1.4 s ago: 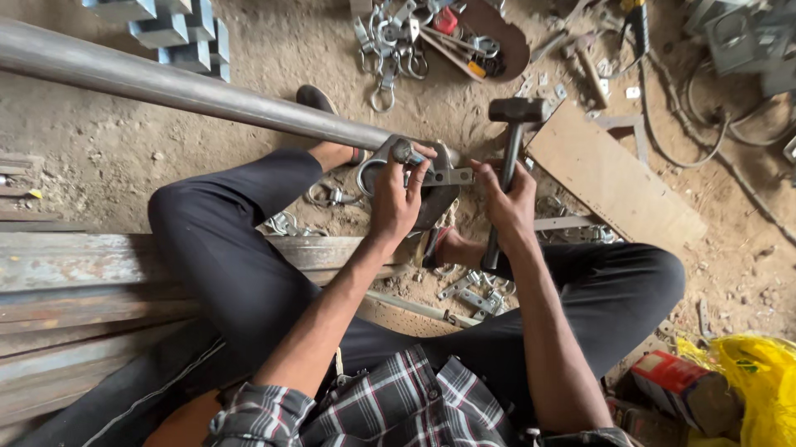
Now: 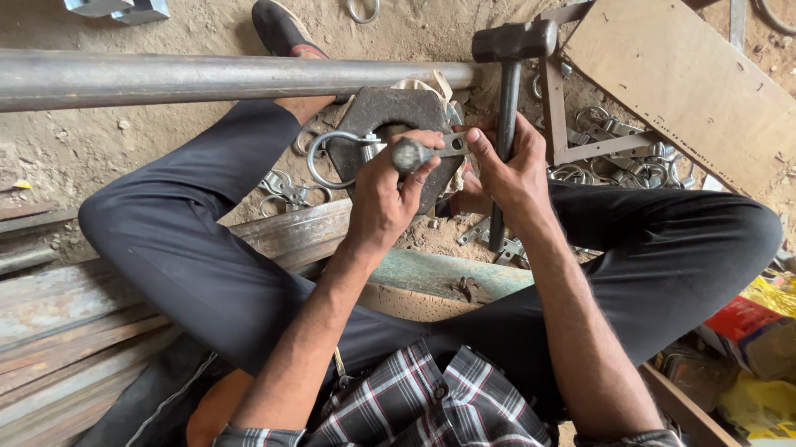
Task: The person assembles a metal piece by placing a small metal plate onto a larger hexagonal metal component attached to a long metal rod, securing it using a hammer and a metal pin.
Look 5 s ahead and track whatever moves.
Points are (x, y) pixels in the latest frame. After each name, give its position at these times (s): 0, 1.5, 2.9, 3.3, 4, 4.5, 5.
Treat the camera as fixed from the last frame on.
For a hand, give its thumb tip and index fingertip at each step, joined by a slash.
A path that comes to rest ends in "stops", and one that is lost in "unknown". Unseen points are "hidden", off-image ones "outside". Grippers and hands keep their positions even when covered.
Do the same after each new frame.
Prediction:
small sledge hammer: (509, 93) (549, 116) (514, 109) (513, 108) (550, 198) (529, 157) (542, 123)
steel punch with blue mark: (410, 154) (401, 143) (415, 143) (426, 133) (441, 140) (460, 132) (381, 153)
metal latch plate with ring: (396, 149) (395, 165) (404, 150) (400, 151) (396, 166) (399, 166) (404, 175)
left hand: (436, 159)/(436, 144) (418, 152)/(422, 137) (439, 144)/(437, 130) (449, 137)/(447, 125) (450, 148)/(450, 133) (456, 148)/(453, 135) (408, 158)/(406, 143)
right hand: (467, 134)/(475, 133) (505, 154)/(506, 156) (477, 142)/(485, 148) (475, 142)/(490, 153) (541, 238)/(538, 237) (524, 201)/(511, 211) (502, 156)/(502, 153)

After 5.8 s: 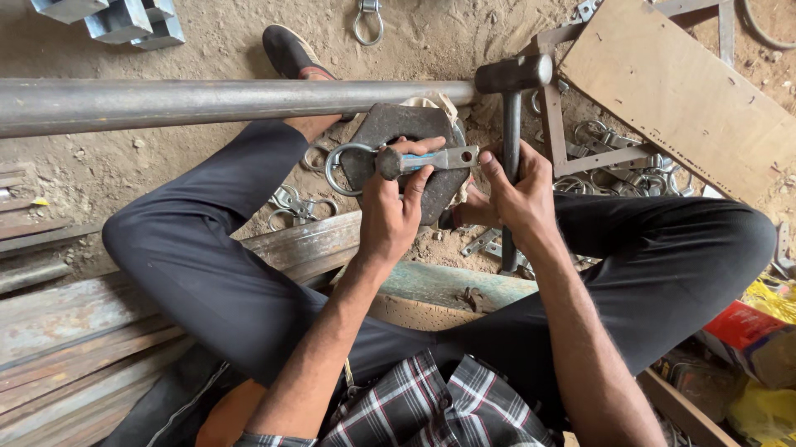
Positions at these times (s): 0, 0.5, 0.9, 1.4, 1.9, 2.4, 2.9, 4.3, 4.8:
small sledge hammer: (512, 120) (505, 126) (529, 129) (715, 211) (565, 217) (525, 122) (516, 120) (532, 196) (499, 194)
steel punch with blue mark: (403, 163) (428, 157) (446, 152) (456, 154) (472, 157) (382, 150) (405, 152) (455, 147) (464, 144)
metal latch plate with ring: (405, 163) (401, 167) (401, 167) (400, 172) (403, 180) (418, 164) (410, 158) (408, 174) (407, 174)
left hand: (429, 165)/(424, 151) (447, 167)/(445, 154) (454, 167)/(452, 149) (458, 169)/(456, 157) (470, 170)/(471, 157) (413, 155)/(409, 143) (434, 156)/(429, 142) (466, 165)/(458, 150) (467, 159)/(460, 137)
right hand: (480, 155)/(487, 167) (474, 160)/(481, 166) (507, 158)/(502, 167) (615, 275)/(589, 284) (551, 245)/(539, 265) (498, 150)/(503, 164) (481, 150)/(494, 162) (528, 227)/(520, 243) (528, 247)/(527, 247)

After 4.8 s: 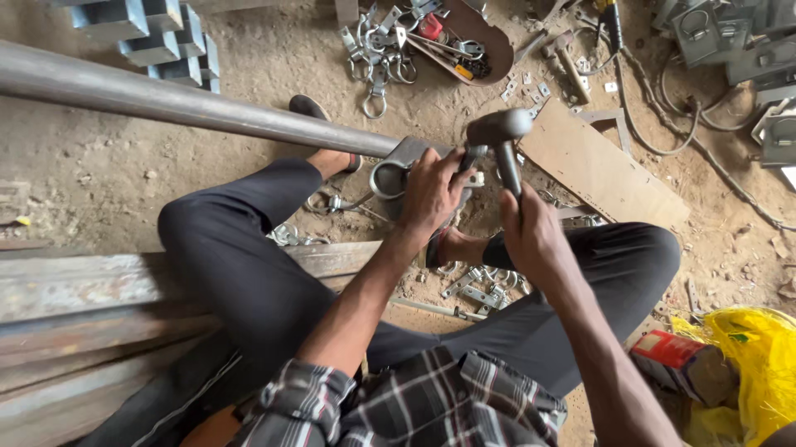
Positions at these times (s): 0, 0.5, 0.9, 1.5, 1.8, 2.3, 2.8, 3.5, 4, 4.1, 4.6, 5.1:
small sledge hammer: (507, 165) (542, 149) (503, 152) (500, 168) (493, 152) (492, 148) (493, 150) (527, 182) (515, 181) (524, 185) (548, 141) (518, 141)
steel punch with blue mark: (470, 158) (438, 144) (431, 148) (433, 157) (425, 164) (439, 163) (450, 163) (473, 164) (466, 161) (468, 160) (441, 148) (441, 149)
left hand: (472, 167)/(467, 154) (459, 154)/(454, 150) (450, 153)/(447, 150) (451, 162)/(449, 155) (445, 161)/(442, 151) (459, 164)/(453, 153) (468, 168)/(463, 160) (474, 174)/(470, 157) (468, 174)/(462, 164) (469, 173)/(461, 162) (459, 153)/(457, 143) (463, 153)/(457, 142)
right hand: (529, 196)/(525, 206) (513, 167)/(510, 173) (487, 171)/(491, 187) (479, 190)/(482, 199) (474, 176)/(478, 183) (476, 169)/(481, 181) (478, 172)/(484, 182) (522, 202)/(517, 221) (528, 210)/(529, 219) (521, 211)/(520, 227) (517, 163)/(513, 171) (486, 164)/(492, 176)

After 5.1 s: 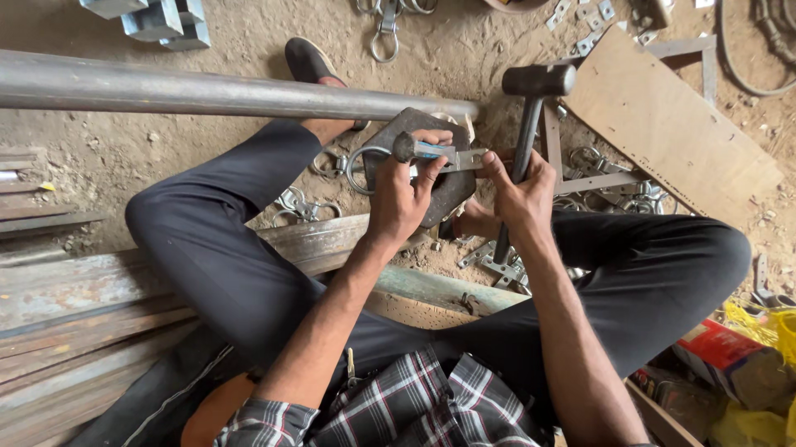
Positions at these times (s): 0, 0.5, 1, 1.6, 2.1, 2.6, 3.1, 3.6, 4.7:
small sledge hammer: (529, 125) (520, 126) (516, 122) (545, 208) (603, 194) (550, 141) (526, 124) (523, 123) (550, 190)
steel punch with blue mark: (418, 149) (429, 154) (458, 144) (475, 145) (527, 140) (419, 140) (425, 138) (442, 131) (479, 147)
metal latch plate with ring: (419, 164) (420, 165) (414, 161) (417, 168) (468, 163) (413, 175) (418, 159) (419, 158) (420, 172)
left hand: (444, 155)/(439, 140) (453, 158)/(445, 141) (465, 156)/(460, 137) (477, 158)/(471, 136) (492, 166)/(485, 158) (439, 148)/(434, 135) (451, 145)/(447, 130) (461, 146)/(459, 135) (474, 158)/(467, 146)
right hand: (485, 156)/(494, 167) (482, 154)/(487, 161) (480, 155)/(488, 165) (558, 244)/(549, 262) (535, 234)/(538, 246) (511, 166)/(516, 174) (487, 155)/(501, 169) (485, 155)/(501, 171) (553, 224)/(540, 238)

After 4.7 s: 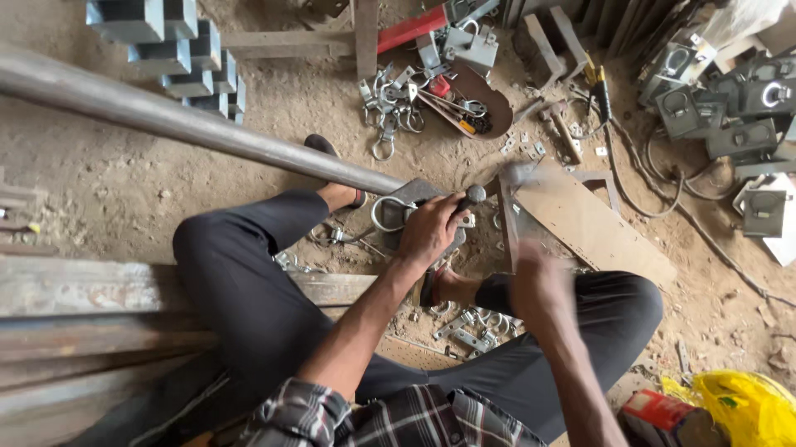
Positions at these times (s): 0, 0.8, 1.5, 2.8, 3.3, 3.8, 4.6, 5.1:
small sledge hammer: (525, 217) (513, 204) (502, 197) (595, 204) (547, 209) (510, 210) (502, 182) (501, 184)
steel punch with blue mark: (469, 200) (440, 182) (451, 186) (473, 196) (478, 192) (439, 176) (441, 196) (472, 190)
metal latch plate with ring: (423, 216) (432, 208) (428, 209) (429, 214) (431, 217) (439, 209) stops
left hand: (465, 207)/(459, 200) (456, 191)/(453, 183) (464, 196)/(463, 187) (473, 208)/(472, 194) (473, 210)/(471, 198) (454, 186)/(453, 183) (464, 200)/(459, 193) (488, 192)/(487, 190)
right hand: (528, 239)/(519, 255) (489, 220)/(494, 234) (481, 217)/(488, 234) (586, 260)/(568, 269) (551, 234)/(529, 258) (486, 230)/(493, 247) (485, 203)/(481, 219) (486, 205)/(482, 219)

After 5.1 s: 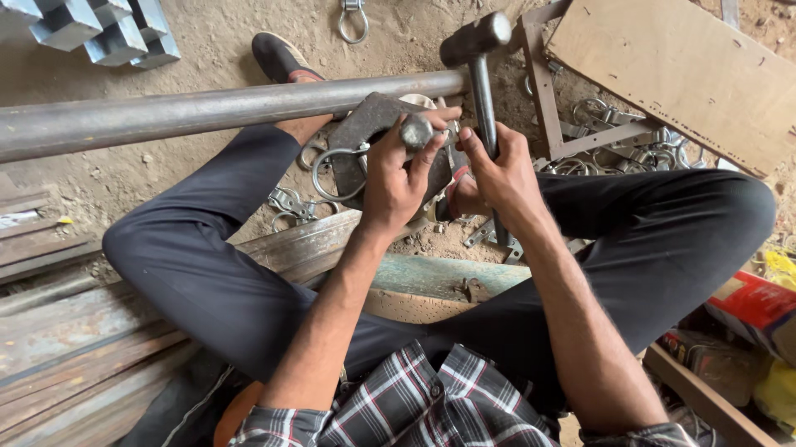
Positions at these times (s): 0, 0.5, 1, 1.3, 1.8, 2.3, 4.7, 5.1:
small sledge hammer: (483, 93) (497, 97) (522, 183) (787, 222) (539, 149) (487, 98) outside (496, 216)
steel punch with blue mark: (419, 133) (435, 128) (436, 131) (455, 129) (398, 130) (336, 146) (446, 142) (437, 144)
left hand: (440, 134)/(444, 125) (449, 136)/(455, 120) (443, 142)/(454, 125) (453, 140)/(460, 126) (411, 132)/(422, 122) (372, 153)/(362, 138) (450, 156)/(447, 136) (447, 159)/(439, 128)
right hand: (461, 133)/(464, 149) (490, 128)/(479, 154) (521, 231)/(512, 246) (581, 245)/(547, 262) (520, 188)/(510, 211) (467, 138)/(477, 156) (720, 246)/(690, 301) (492, 248)/(491, 268)

